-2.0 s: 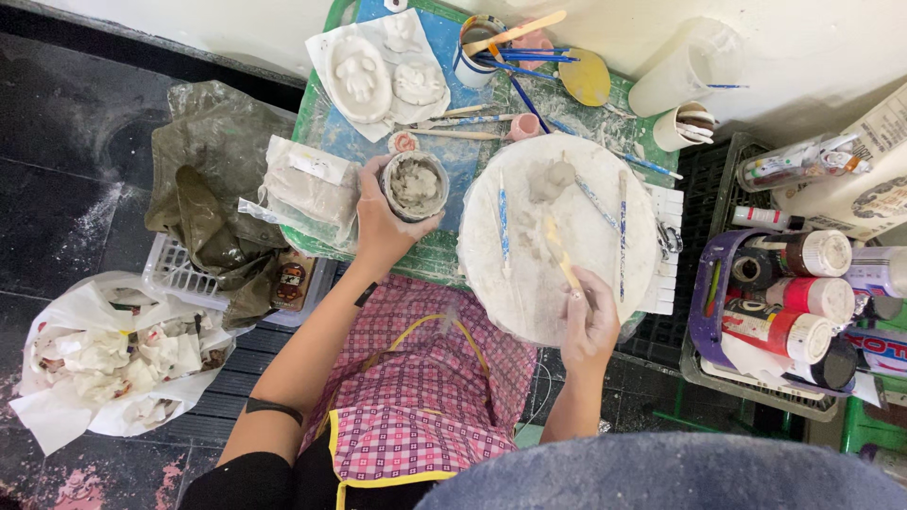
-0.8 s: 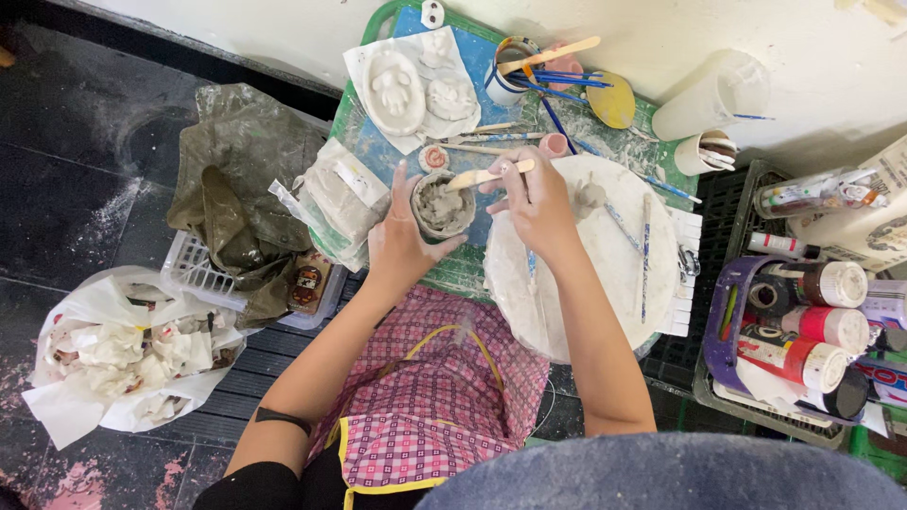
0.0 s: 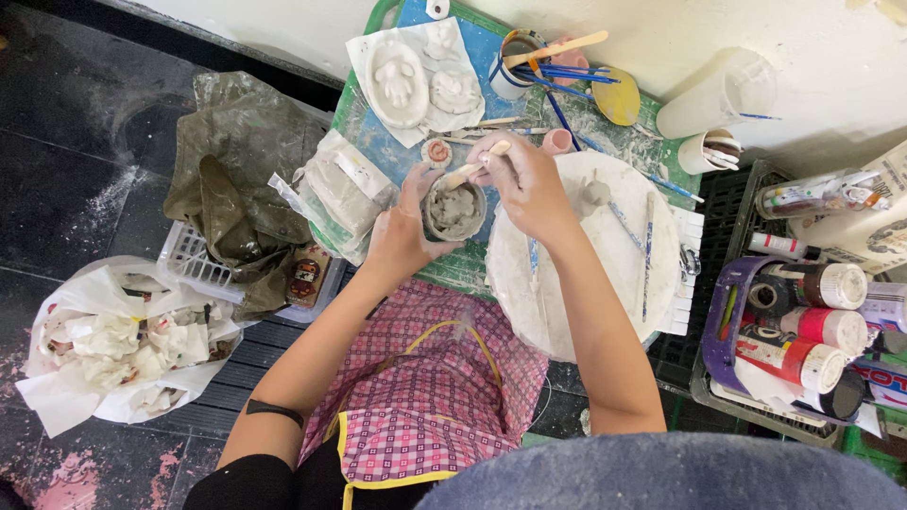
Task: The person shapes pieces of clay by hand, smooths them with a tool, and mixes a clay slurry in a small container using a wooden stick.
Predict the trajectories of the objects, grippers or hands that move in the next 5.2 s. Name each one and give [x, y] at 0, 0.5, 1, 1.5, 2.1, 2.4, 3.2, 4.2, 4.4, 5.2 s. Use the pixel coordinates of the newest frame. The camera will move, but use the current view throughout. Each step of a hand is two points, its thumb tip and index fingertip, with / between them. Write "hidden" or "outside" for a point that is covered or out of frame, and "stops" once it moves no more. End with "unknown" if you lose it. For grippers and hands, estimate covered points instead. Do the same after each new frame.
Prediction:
small cup of clay slurry: [453, 210] [453, 212] [453, 204] [450, 209] [435, 218] [438, 222] [457, 211] [445, 202] stops
wooden stirring stick: [475, 167] [458, 187] [464, 217] [487, 219] [511, 231] [532, 237] [503, 181] [472, 151] stops
blue clay-smeared sculpting tool: [534, 264] [534, 264] [534, 264] [534, 264] [534, 264] [534, 264] [534, 264] [534, 264] [534, 264] [538, 218]
left hand: [461, 246]/[427, 165] [460, 244]/[431, 160] [460, 241]/[429, 154] [458, 249]/[426, 164] [444, 261]/[398, 182] [444, 262]/[401, 188] [462, 247]/[429, 184] [490, 257]/[461, 218] [538, 296]/[541, 261] [534, 234]/[532, 214]
right hand: [487, 154]/[476, 159] [462, 186]/[459, 188] [457, 216]/[455, 219] [511, 214]/[495, 223] [558, 235]/[538, 237] [579, 239]/[558, 241] [516, 174]/[514, 166] [575, 309]/[581, 311] [597, 306]/[585, 306] [599, 305]/[594, 300]

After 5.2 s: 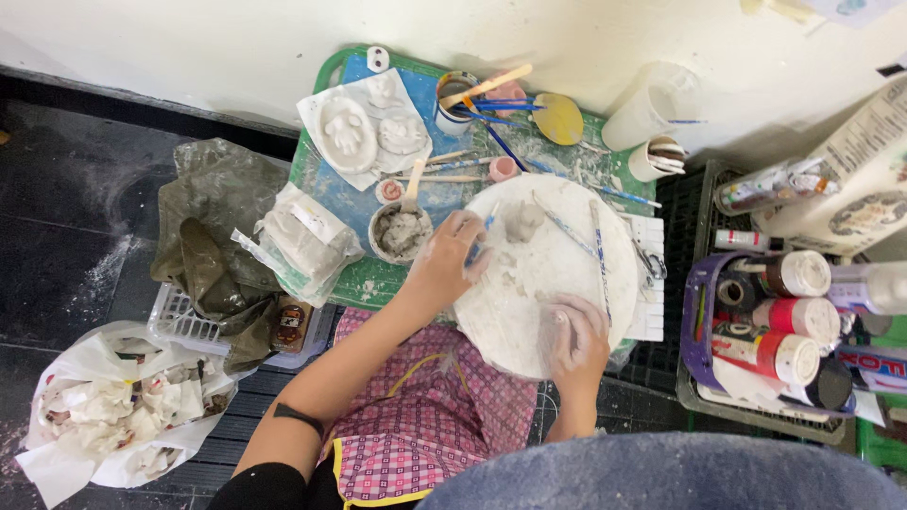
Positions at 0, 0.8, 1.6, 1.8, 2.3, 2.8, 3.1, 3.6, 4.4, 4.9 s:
oval clay dish with relief figure: [346, 135] [346, 135] [342, 130] [327, 118] [529, 281] [568, 313] stops
left hand: [486, 253]/[481, 235] [335, 189]/[319, 162] [375, 161]/[307, 81] [363, 143]/[291, 74] [529, 338]/[535, 225] [541, 368]/[545, 275] [542, 360]/[548, 279] [524, 342]/[517, 328] [535, 356]/[534, 294] [538, 357]/[534, 291]
right hand: [559, 315]/[554, 310] [566, 289]/[557, 289] [558, 293]/[556, 280] [560, 298]/[556, 285] [588, 301]/[530, 274] [605, 320]/[578, 287] [607, 320]/[578, 290] [615, 327]/[593, 297] [605, 330]/[595, 295] [602, 341]/[598, 298]

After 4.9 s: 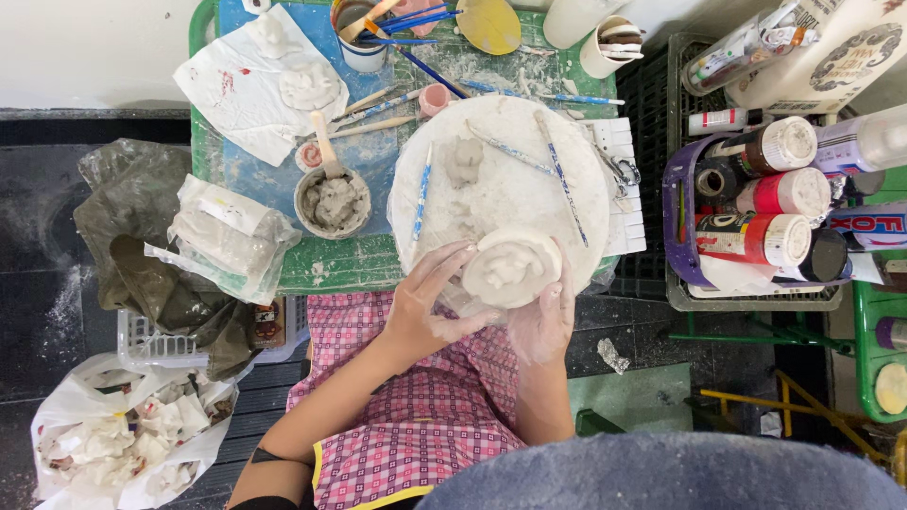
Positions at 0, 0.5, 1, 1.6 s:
oval clay dish with relief figure: [512, 269] [500, 268] [501, 282] [488, 281]
left hand: [493, 317]/[471, 250] [496, 314]/[462, 249] [480, 330]/[471, 251] [461, 322]/[465, 246]
right hand: [556, 285]/[552, 237] [545, 281]/[547, 236] [540, 284]/[542, 255] [606, 258]/[600, 233]

